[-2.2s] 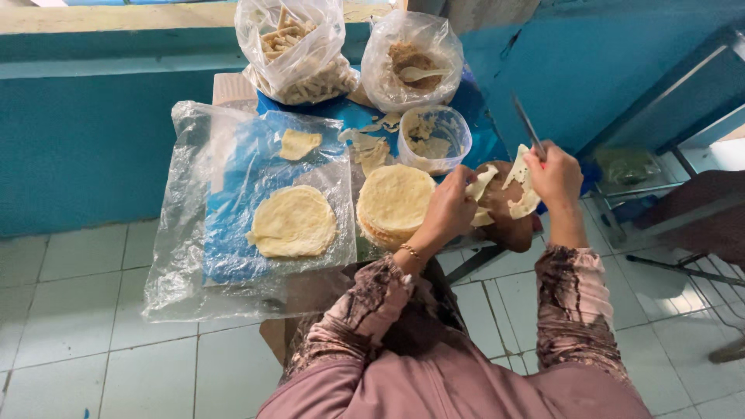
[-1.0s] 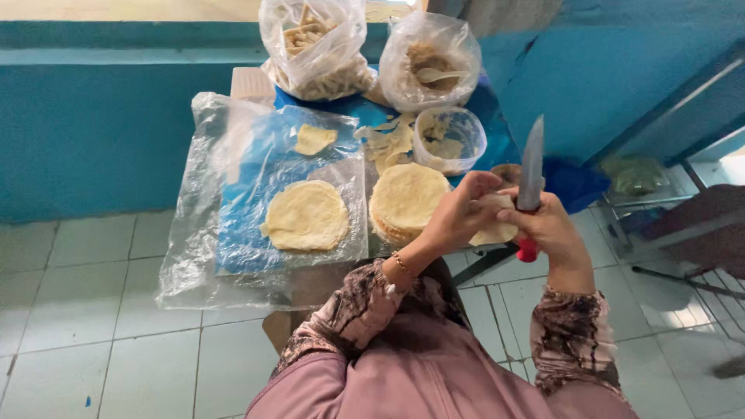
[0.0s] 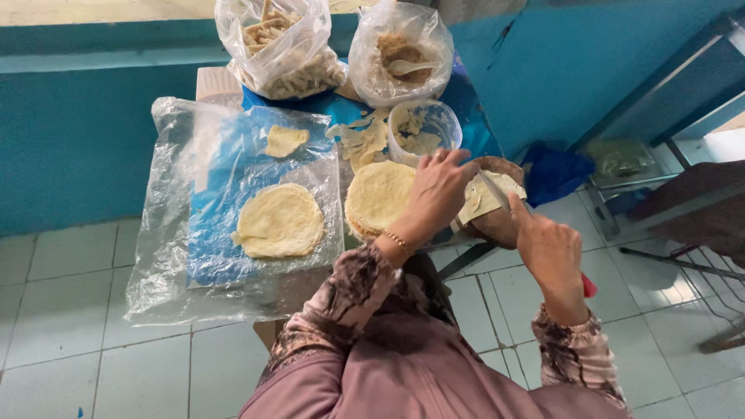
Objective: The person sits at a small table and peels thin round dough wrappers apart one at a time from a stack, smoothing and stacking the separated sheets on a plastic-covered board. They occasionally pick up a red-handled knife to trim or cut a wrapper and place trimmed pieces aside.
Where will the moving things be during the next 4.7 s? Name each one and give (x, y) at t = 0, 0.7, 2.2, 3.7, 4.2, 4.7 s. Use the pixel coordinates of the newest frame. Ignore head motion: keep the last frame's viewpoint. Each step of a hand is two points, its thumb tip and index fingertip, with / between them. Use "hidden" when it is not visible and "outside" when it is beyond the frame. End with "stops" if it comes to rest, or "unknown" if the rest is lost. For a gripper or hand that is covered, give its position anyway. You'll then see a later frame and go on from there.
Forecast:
red-handled knife: (524, 216) (541, 245) (444, 188) (490, 211) (483, 214) (348, 198)
small cut piece of dough wrapper: (489, 194) (488, 200) (431, 216) (290, 126) (296, 133) (285, 144)
left hand: (457, 182)/(473, 171) (474, 188)/(487, 187) (438, 192)/(442, 187) (279, 115)/(277, 120) (285, 140)/(277, 143) (272, 227)/(251, 208)
right hand: (522, 219)/(510, 194) (544, 256)/(529, 225) (446, 203)/(452, 187) (469, 208)/(476, 209) (464, 212)/(469, 209) (360, 204)/(358, 181)

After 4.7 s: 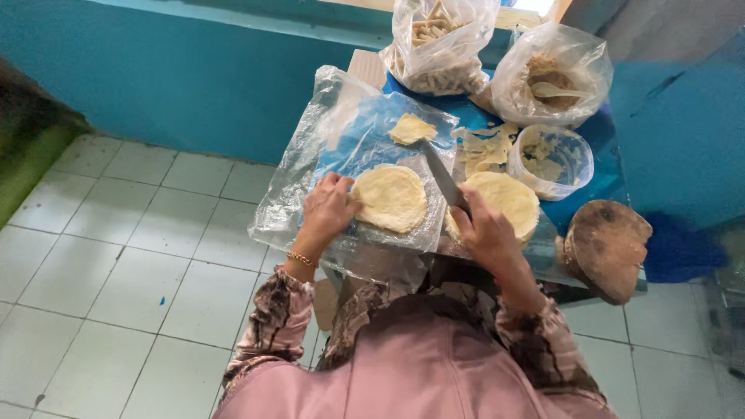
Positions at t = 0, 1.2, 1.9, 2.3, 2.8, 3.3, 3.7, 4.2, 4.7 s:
red-handled knife: (454, 197) (394, 164) stops
round dough wrapper: (389, 197) (387, 197) (394, 201) (454, 167) (402, 224) (433, 234) (430, 226) (430, 224) (423, 222)
left hand: (364, 204)/(352, 181) (377, 215)/(377, 181) (390, 207)/(387, 187) (365, 205)/(361, 186) (373, 192)/(435, 196) (395, 211)/(449, 211) (392, 207)/(448, 207) (397, 202)/(446, 202) (381, 193)/(446, 193)
right hand: (455, 209)/(461, 186) (389, 213)/(393, 206) (404, 186)/(408, 184) (482, 139)/(489, 144) (414, 272)/(410, 253) (442, 252)/(454, 239) (422, 286)/(429, 267) (425, 281)/(418, 273) (505, 215)/(511, 208)

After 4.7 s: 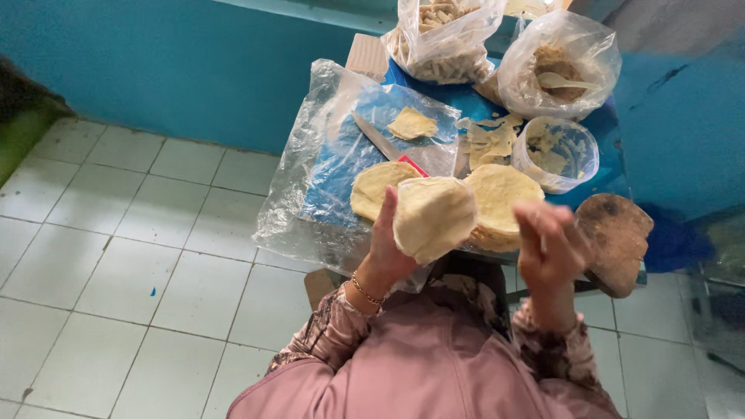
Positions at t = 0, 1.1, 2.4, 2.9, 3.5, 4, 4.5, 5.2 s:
round dough wrapper: (434, 216) (504, 220) (479, 226) (476, 237) (472, 246) (464, 254) (462, 255) (548, 249)
left hand: (385, 184)/(450, 185) (448, 226)/(451, 201) (457, 235)/(453, 228) (470, 229)/(468, 222) (472, 246)/(473, 239) (464, 241)/(465, 228) (456, 230)/(456, 238) (354, 197)/(358, 208)
right hand: (511, 208)/(519, 202) (524, 211)/(523, 204) (481, 232)/(480, 228) (485, 236)/(486, 232) (478, 245)/(485, 234) (476, 244)/(479, 238) (478, 250)/(469, 236) (580, 220)/(572, 212)

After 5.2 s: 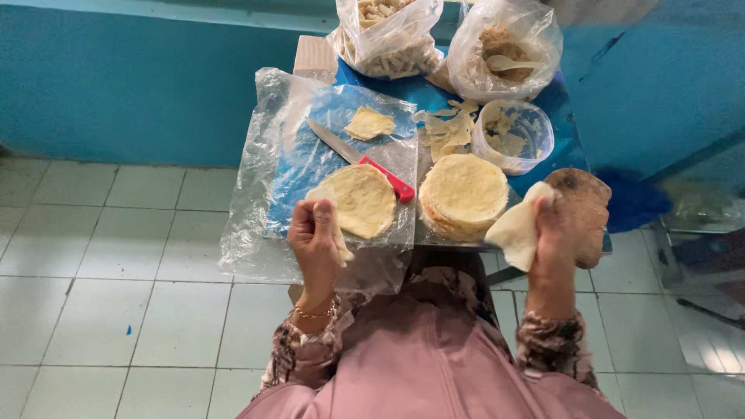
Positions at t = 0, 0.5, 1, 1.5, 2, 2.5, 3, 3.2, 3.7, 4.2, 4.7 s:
round dough wrapper: (519, 228) (463, 185) (463, 189) (467, 178) hidden hidden hidden hidden hidden hidden hidden
round dough wrapper: (334, 228) (336, 243) (343, 236) (456, 236) (461, 189) (462, 189) (468, 189) stops
round dough wrapper: (356, 200) (356, 200) (356, 200) (356, 200) (356, 200) (356, 200) (356, 200) (357, 197) (374, 180) (382, 203) (381, 218)
left hand: (322, 205)/(328, 215) (322, 204)/(327, 211) (331, 204)/(334, 212) (449, 200)/(454, 200) (445, 170)/(443, 148) (451, 219)/(451, 201) (385, 236)/(386, 215) (362, 221)/(360, 219) (357, 188)/(364, 177) (365, 196)/(365, 189) (380, 209)/(378, 196)
right hand: (545, 197)/(536, 190) (462, 211)/(461, 197) (485, 232)/(470, 215) (494, 216)/(476, 209) (484, 162)/(489, 157) (491, 171)/(499, 155) (478, 203)/(481, 196) (414, 228)/(415, 213) (392, 175)/(393, 171) (383, 211)/(384, 192) (389, 204)/(392, 184)

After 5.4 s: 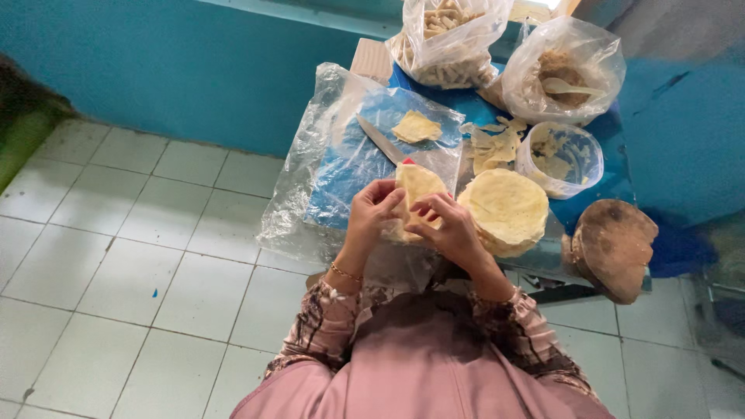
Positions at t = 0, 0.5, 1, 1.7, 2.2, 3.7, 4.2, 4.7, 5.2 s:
round dough wrapper: (419, 198) (422, 199) (414, 208) (435, 216) (439, 226) (511, 204) stops
round dough wrapper: hidden hidden hidden hidden hidden (359, 210) (361, 211) (367, 216) (444, 222)
left hand: (402, 191)/(402, 185) (404, 211)/(403, 192) (410, 211)/(405, 201) (400, 204)/(406, 188) (436, 211)/(434, 205) (358, 193)/(356, 193) (361, 195)/(358, 194) (369, 197)/(368, 193) (440, 218)/(445, 205)
right hand: (411, 224)/(417, 205) (418, 215)/(419, 209) (422, 207)/(422, 205) (461, 196)/(458, 193) (447, 213)/(452, 207) (482, 227)/(488, 224) (483, 232)/(485, 227) (470, 246)/(488, 218) (441, 257)/(457, 233)

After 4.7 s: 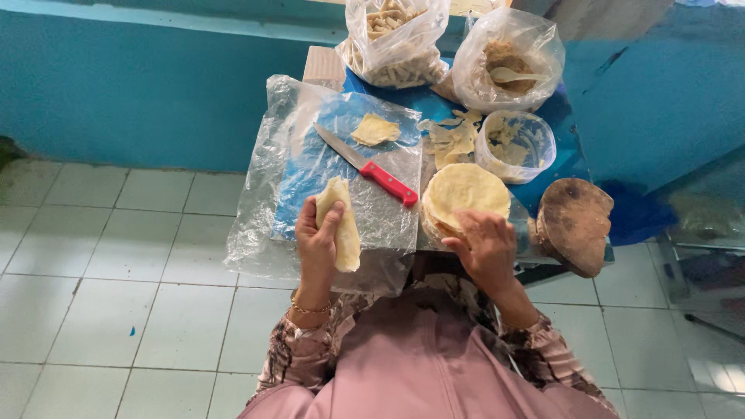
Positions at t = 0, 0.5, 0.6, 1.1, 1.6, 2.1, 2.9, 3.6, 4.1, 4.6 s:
round dough wrapper: (339, 223) (415, 219) (411, 215) (410, 231) (418, 241) (422, 234) (425, 244) (424, 205) (426, 203) (422, 188)
torn dough wrapper: hidden hidden hidden hidden hidden hidden hidden (369, 213) (395, 245) (374, 219)
left hand: (338, 204)/(337, 200) (410, 216)/(414, 203) (397, 216)/(406, 207) (405, 228)/(405, 226) (419, 244)/(416, 238) (394, 230)/(394, 227) (409, 219)/(413, 219) (349, 202)/(353, 204) (381, 216)/(379, 210) (354, 206)/(353, 202)
right hand: (443, 239)/(458, 210) (416, 254)/(429, 229) (417, 240)/(428, 220) (425, 240)/(423, 236) (434, 242)/(438, 237) (446, 229)/(436, 221) (447, 222)/(443, 227) (454, 185)/(452, 189) (455, 185)/(458, 186) (454, 159)/(453, 164)

